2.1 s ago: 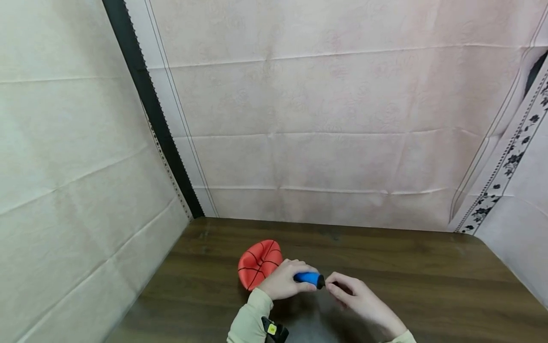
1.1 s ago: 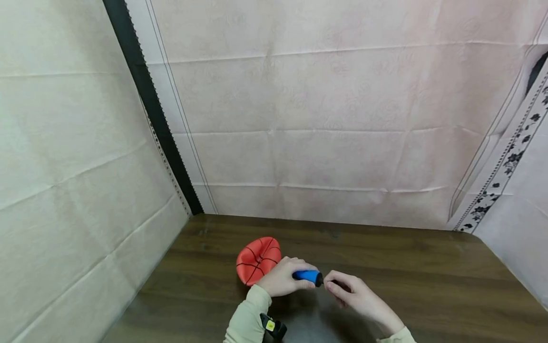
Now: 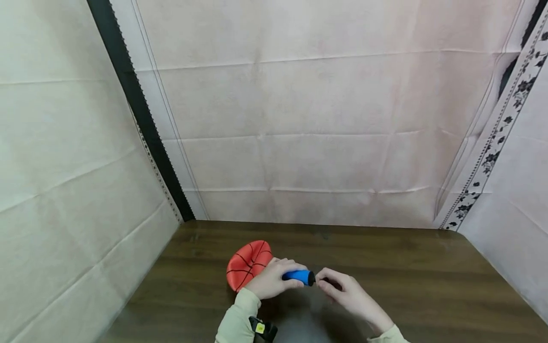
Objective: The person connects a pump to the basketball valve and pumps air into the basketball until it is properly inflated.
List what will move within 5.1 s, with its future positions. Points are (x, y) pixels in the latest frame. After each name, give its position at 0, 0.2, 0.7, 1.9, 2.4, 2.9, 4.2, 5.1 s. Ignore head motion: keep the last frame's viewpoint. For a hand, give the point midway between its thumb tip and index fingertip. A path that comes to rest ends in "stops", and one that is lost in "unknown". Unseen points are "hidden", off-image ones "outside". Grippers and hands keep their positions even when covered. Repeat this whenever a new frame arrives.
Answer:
small orange basketball: (249, 265) (243, 264) (252, 263) (250, 263) (257, 262) (271, 270) (271, 275) (265, 270)
blue and black hand pump: (301, 277) (292, 267) (301, 270) (287, 274) (301, 274) (303, 268) (302, 270) (295, 265)
left hand: (305, 277) (297, 268) (306, 269) (293, 272) (308, 274) (309, 270) (308, 270) (300, 263)
right hand: (316, 284) (332, 273) (324, 274) (312, 280) (316, 278) (338, 277) (340, 266) (343, 266)

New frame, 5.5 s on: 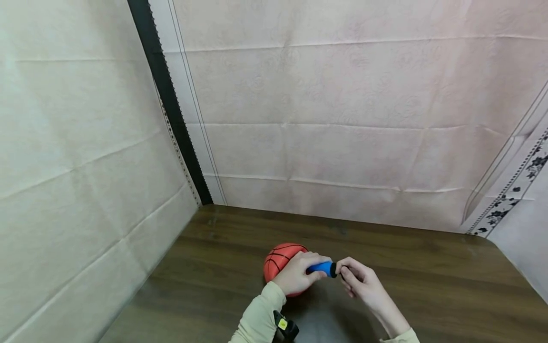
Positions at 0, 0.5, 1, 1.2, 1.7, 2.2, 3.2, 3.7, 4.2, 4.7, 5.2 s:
small orange basketball: (285, 267) (279, 262) (280, 262) (281, 262) (272, 259) (276, 258) (276, 260) (271, 262) (279, 264) (282, 266) (283, 267)
blue and black hand pump: (322, 269) (308, 257) (319, 262) (319, 264) (303, 252) (318, 262) (316, 265) (300, 254) (321, 266) (310, 255) (312, 264)
left hand: (327, 267) (315, 258) (323, 262) (324, 264) (309, 252) (322, 262) (321, 264) (306, 254) (326, 264) (317, 255) (316, 262)
right hand: (337, 270) (359, 269) (340, 268) (333, 270) (360, 266) (332, 269) (331, 271) (356, 267) (336, 269) (363, 264) (337, 266)

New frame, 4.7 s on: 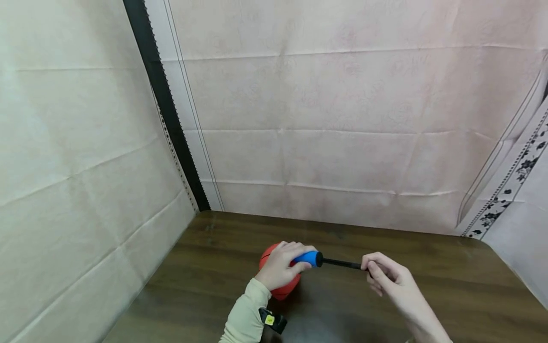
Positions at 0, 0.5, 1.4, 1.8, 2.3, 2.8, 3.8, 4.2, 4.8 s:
blue and black hand pump: (308, 258) (310, 267) (305, 262) (311, 271) (302, 261) (310, 273) (310, 272) (305, 264) (314, 271)
left hand: (314, 259) (314, 266) (310, 261) (317, 269) (308, 261) (316, 272) (315, 272) (310, 264) (318, 269)
right hand: (360, 266) (334, 269) (346, 271) (331, 278) (356, 273) (329, 281) (331, 280) (348, 277) (336, 276)

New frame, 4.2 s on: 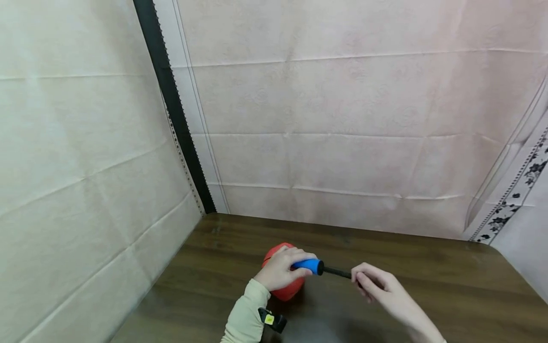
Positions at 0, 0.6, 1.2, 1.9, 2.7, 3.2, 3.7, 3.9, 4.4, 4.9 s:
small orange basketball: (283, 272) (287, 274) (289, 274) (290, 272) (299, 274) (294, 274) (292, 273) (292, 274) (287, 272) (287, 271)
blue and black hand pump: (309, 266) (319, 273) (320, 266) (327, 270) (341, 275) (330, 267) (326, 270) (324, 270) (311, 264) (316, 269)
left hand: (314, 266) (322, 271) (325, 266) (332, 270) (344, 274) (334, 267) (330, 270) (327, 268) (315, 263) (319, 269)
right hand: (352, 279) (340, 278) (366, 272) (346, 273) (351, 271) (379, 269) (342, 271) (340, 270) (355, 271) (330, 272)

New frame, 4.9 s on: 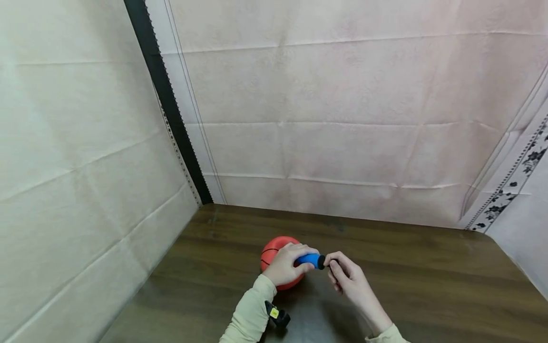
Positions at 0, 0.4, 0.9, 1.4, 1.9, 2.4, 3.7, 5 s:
small orange basketball: (283, 262) (277, 261) (279, 260) (284, 261) (280, 258) (281, 259) (276, 260) (272, 257)
blue and black hand pump: (311, 260) (302, 253) (317, 261) (315, 255) (315, 257) (312, 256) (300, 259) (299, 253)
left hand: (314, 259) (308, 254) (322, 260) (318, 256) (321, 258) (318, 257) (305, 259) (303, 253)
right hand: (324, 263) (343, 260) (335, 260) (347, 257) (342, 260) (339, 259) (325, 269) (353, 261)

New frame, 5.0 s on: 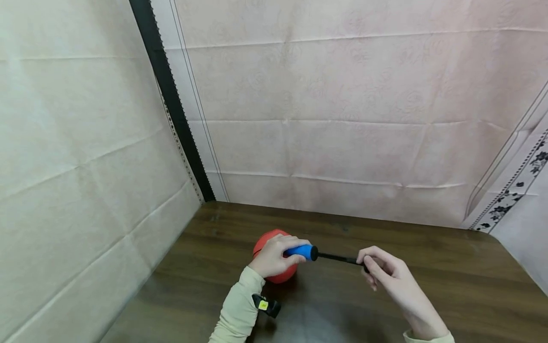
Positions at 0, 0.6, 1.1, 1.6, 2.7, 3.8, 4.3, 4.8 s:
blue and black hand pump: (302, 252) (314, 259) (304, 252) (310, 255) (299, 252) (301, 253) (317, 263) (305, 253)
left hand: (307, 252) (319, 259) (311, 252) (314, 253) (304, 251) (307, 252) (323, 262) (311, 253)
right hand: (357, 261) (337, 265) (345, 258) (347, 260) (355, 259) (354, 259) (334, 266) (355, 258)

